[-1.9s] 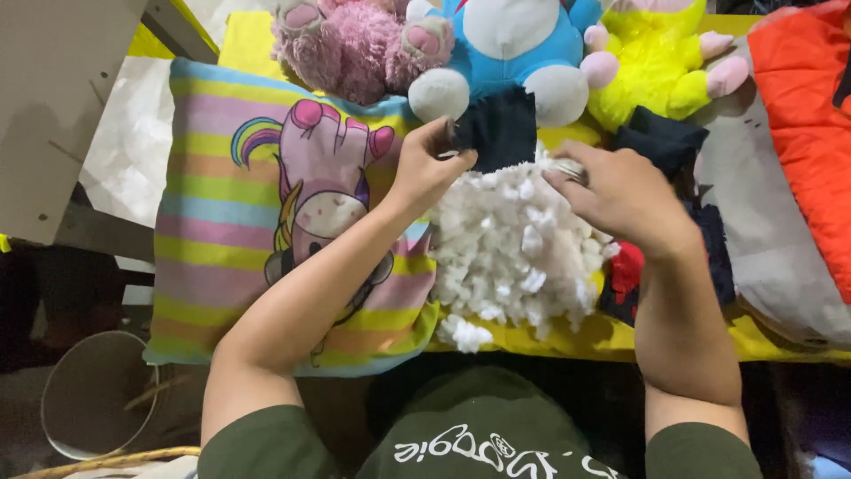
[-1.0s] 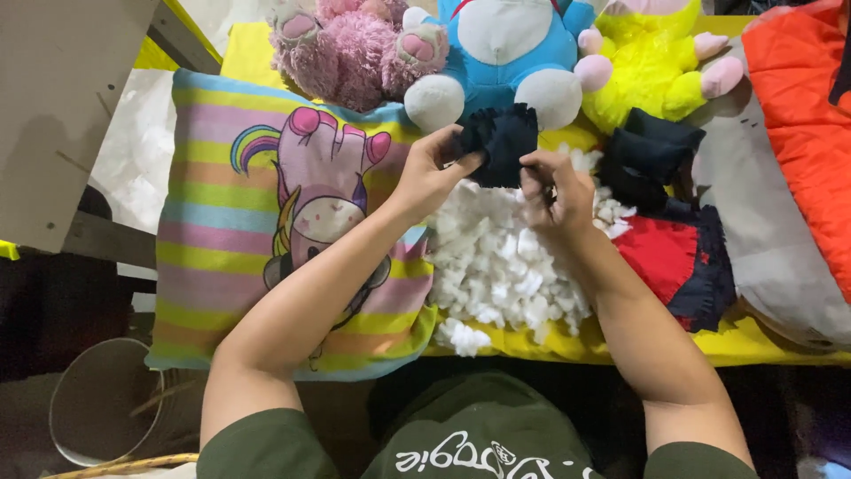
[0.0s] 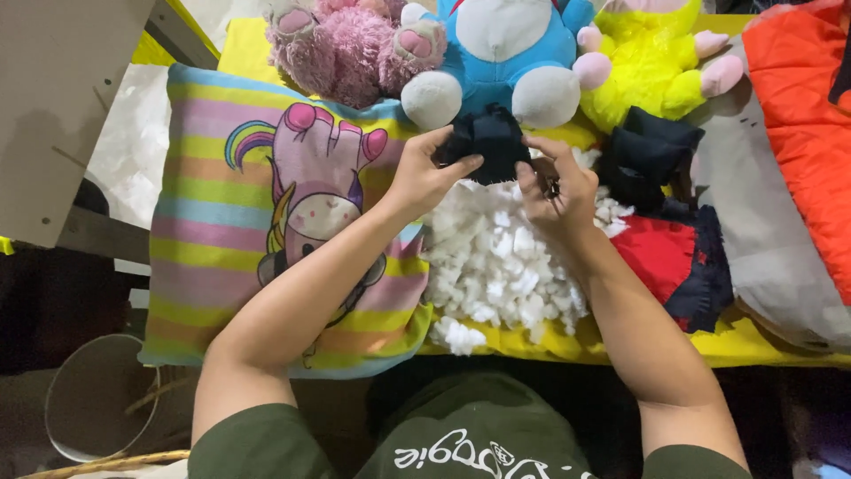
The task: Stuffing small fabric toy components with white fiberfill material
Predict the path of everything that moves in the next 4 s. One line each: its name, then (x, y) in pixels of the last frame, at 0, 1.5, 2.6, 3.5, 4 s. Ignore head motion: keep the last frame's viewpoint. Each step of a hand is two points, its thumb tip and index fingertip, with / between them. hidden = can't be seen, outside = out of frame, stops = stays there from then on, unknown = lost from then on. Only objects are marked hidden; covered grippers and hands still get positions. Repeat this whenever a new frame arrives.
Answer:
dark navy fabric pouch: (488, 144) (450, 135) (497, 155) (636, 118) (710, 230)
left hand: (481, 161)/(477, 145) (441, 129)/(442, 108) (480, 155)/(479, 150) (497, 207)/(502, 193) (495, 208)/(502, 194)
right hand: (521, 163)/(524, 142) (514, 187)/(510, 149) (530, 154)/(526, 162) (649, 120)/(655, 125) (737, 268)/(709, 233)

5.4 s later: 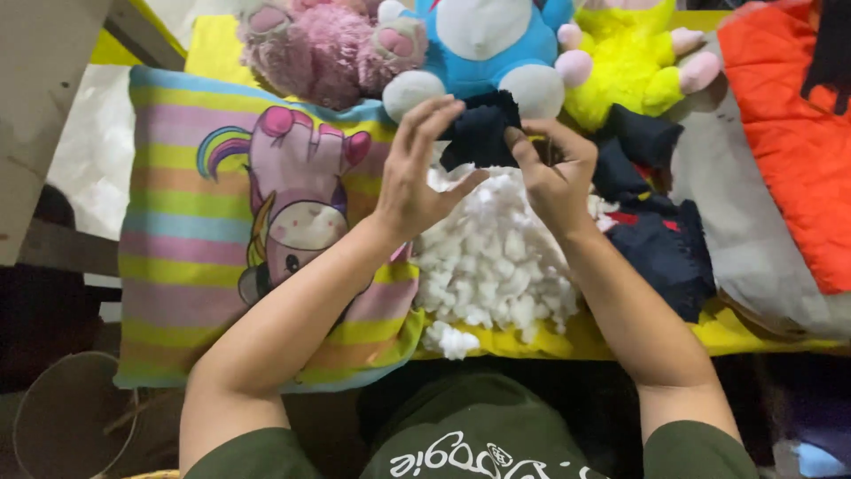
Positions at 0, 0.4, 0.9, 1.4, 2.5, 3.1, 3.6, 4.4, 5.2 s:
dark navy fabric pouch: (481, 130) (471, 143) (470, 146) (467, 161) (470, 157) (473, 165) (470, 144) (458, 146) (472, 163)
small thread snips: hidden (528, 164) (528, 166) (517, 186) (530, 182) (510, 186) (529, 177) (539, 192) (525, 185)
left hand: (490, 167)/(460, 102) (477, 164)/(475, 129) (471, 162)/(475, 137) (470, 160)/(472, 160) (468, 186)/(479, 127) (462, 178)/(480, 130) (456, 162)/(470, 113) (453, 159)/(463, 125) (461, 170)/(478, 147)
right hand: (514, 134)/(509, 134) (499, 152)/(496, 154) (501, 157)/(498, 148) (487, 167)/(488, 171) (505, 164)/(492, 159) (488, 168)/(483, 161) (511, 149)/(503, 149) (517, 160)/(502, 153) (497, 163)/(487, 167)

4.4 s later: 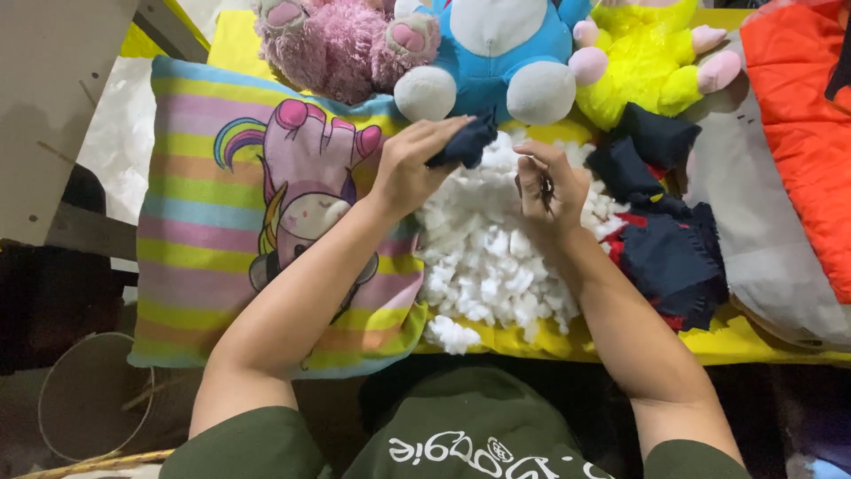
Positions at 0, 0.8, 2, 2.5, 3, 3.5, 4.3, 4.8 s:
dark navy fabric pouch: (467, 141) (481, 159) (495, 161) (481, 132) (464, 127) (481, 153) (481, 149) (461, 126)
small thread snips: (547, 189) (533, 182) (528, 189) (545, 182) (540, 186) (528, 168) (527, 170) (571, 173)
left hand: (462, 155)/(472, 120) (469, 166)/(486, 143) (483, 184)/(494, 145) (467, 151)/(476, 110) (467, 145)/(463, 113) (477, 167)/(486, 133) (473, 169)/(486, 130) (455, 135)/(461, 111)
right hand: (526, 156)/(510, 149) (506, 159)/(495, 162) (501, 168)/(498, 154) (531, 153)/(524, 148) (521, 163)/(506, 153) (499, 161)/(501, 166) (504, 159)/(505, 153) (561, 138)/(556, 141)

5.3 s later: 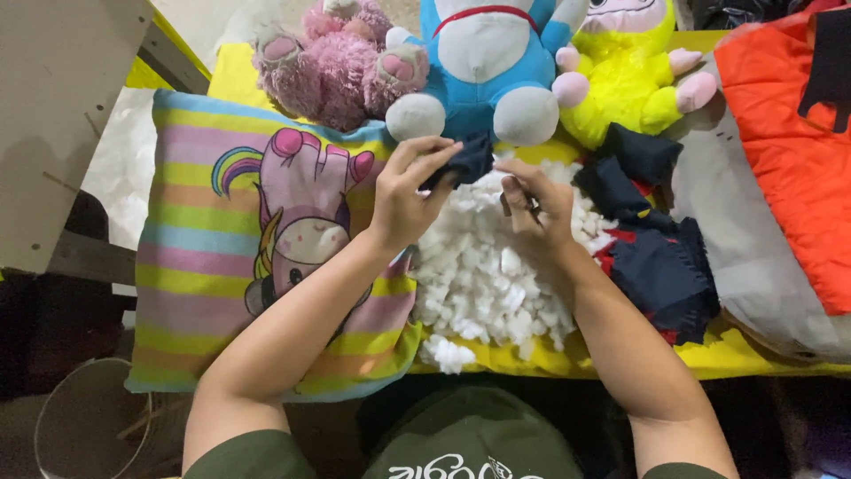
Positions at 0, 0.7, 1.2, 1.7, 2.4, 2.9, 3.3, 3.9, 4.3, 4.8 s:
dark navy fabric pouch: (464, 158) (475, 172) (471, 186) (465, 191) (464, 197) (445, 161) (457, 170) (453, 172) (444, 163) (473, 199)
small thread snips: (531, 202) (519, 205) (525, 199) (514, 205) (504, 204) (538, 204) (538, 192) (530, 188) (535, 185) (541, 181)
left hand: (455, 167)/(462, 145) (466, 181)/(467, 141) (463, 181)/(464, 148) (459, 180)/(464, 171) (464, 180)/(464, 175) (410, 141)/(420, 143) (427, 148)/(434, 142) (423, 149)/(431, 146) (406, 141)/(417, 140) (456, 164)/(465, 162)
right hand: (506, 178)/(492, 169) (500, 181)/(487, 178) (491, 182)/(488, 186) (482, 191)/(479, 189) (478, 197)/(478, 194) (512, 186)/(511, 194) (508, 177)/(498, 184) (495, 173)/(506, 198) (519, 167)/(516, 154) (492, 192)/(487, 183)

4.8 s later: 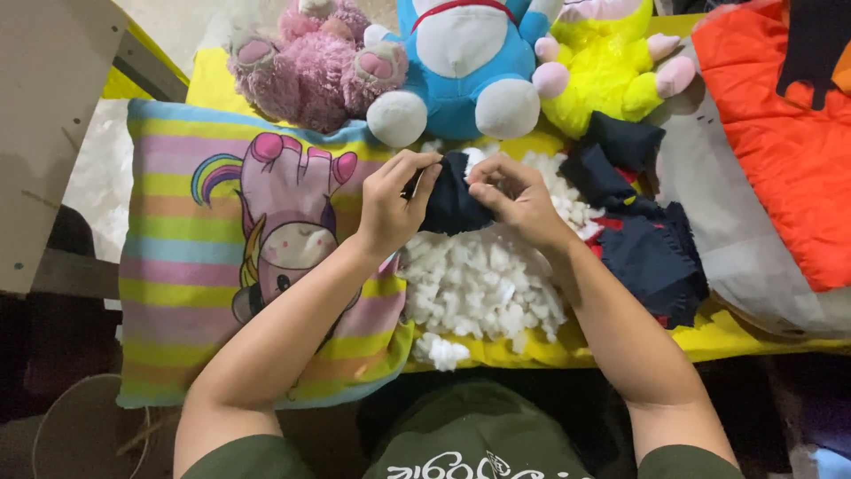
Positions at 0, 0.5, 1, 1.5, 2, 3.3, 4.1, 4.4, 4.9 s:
dark navy fabric pouch: (455, 194) (466, 180) (452, 173) (446, 168) (441, 164) (441, 177) (440, 185) stops
small thread snips: (523, 174) (528, 170) (502, 184) (510, 194) stops
left hand: (435, 160)/(445, 157) (454, 184)/(445, 146) (432, 177)/(443, 148) (437, 172)/(432, 154) (431, 169)/(428, 158) (437, 169)/(431, 163) (438, 180)/(438, 167) (434, 181)/(439, 169) (434, 186)/(441, 165)
right hand: (475, 186)/(469, 178) (490, 158)/(487, 149) (471, 176)/(468, 156) (489, 171)/(485, 143) (478, 180)/(470, 168) (476, 182)/(465, 172) (474, 183)/(471, 170) (465, 188)/(466, 181) (481, 187)/(470, 180)

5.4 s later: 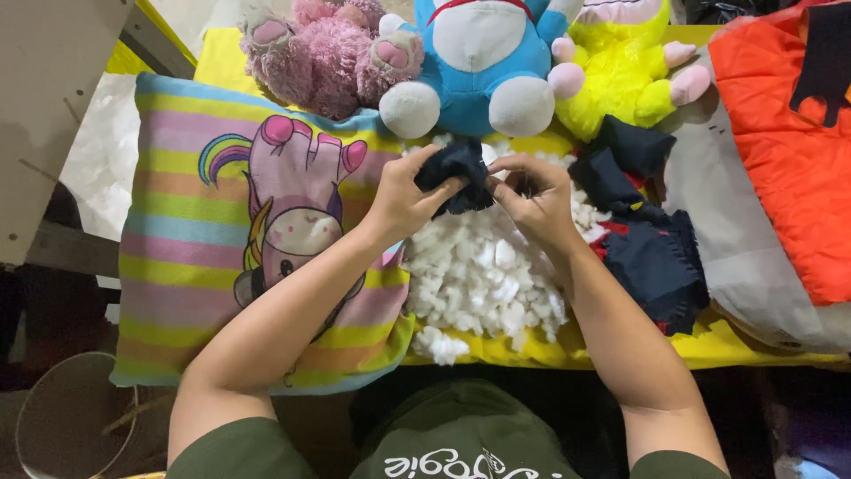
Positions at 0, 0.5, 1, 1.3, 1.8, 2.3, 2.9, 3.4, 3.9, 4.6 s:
dark navy fabric pouch: (456, 177) (453, 181) (458, 180) (433, 149) (436, 151) (456, 173) (452, 168) (442, 139) (458, 170) (460, 173)
small thread snips: (523, 185) (515, 196) (508, 194) (518, 185) (518, 193) (515, 195) (519, 194) (540, 198) (527, 199) (521, 197)
left hand: (456, 176)/(457, 166) (454, 176)/(459, 176) (453, 176)/(464, 171) (421, 149)/(424, 134) (427, 147)/(429, 129) (463, 189)/(463, 152) (446, 166)/(446, 149) (414, 136)/(422, 124) (434, 148)/(441, 140) (444, 155)/(448, 143)
right hand: (485, 182)/(486, 169) (472, 189)/(478, 178) (473, 187)/(476, 183) (488, 168)/(494, 172) (488, 172)/(481, 165) (479, 182)/(477, 174) (496, 171)/(490, 172) (514, 170)/(507, 179) (501, 174)/(492, 164) (488, 187)/(493, 176)

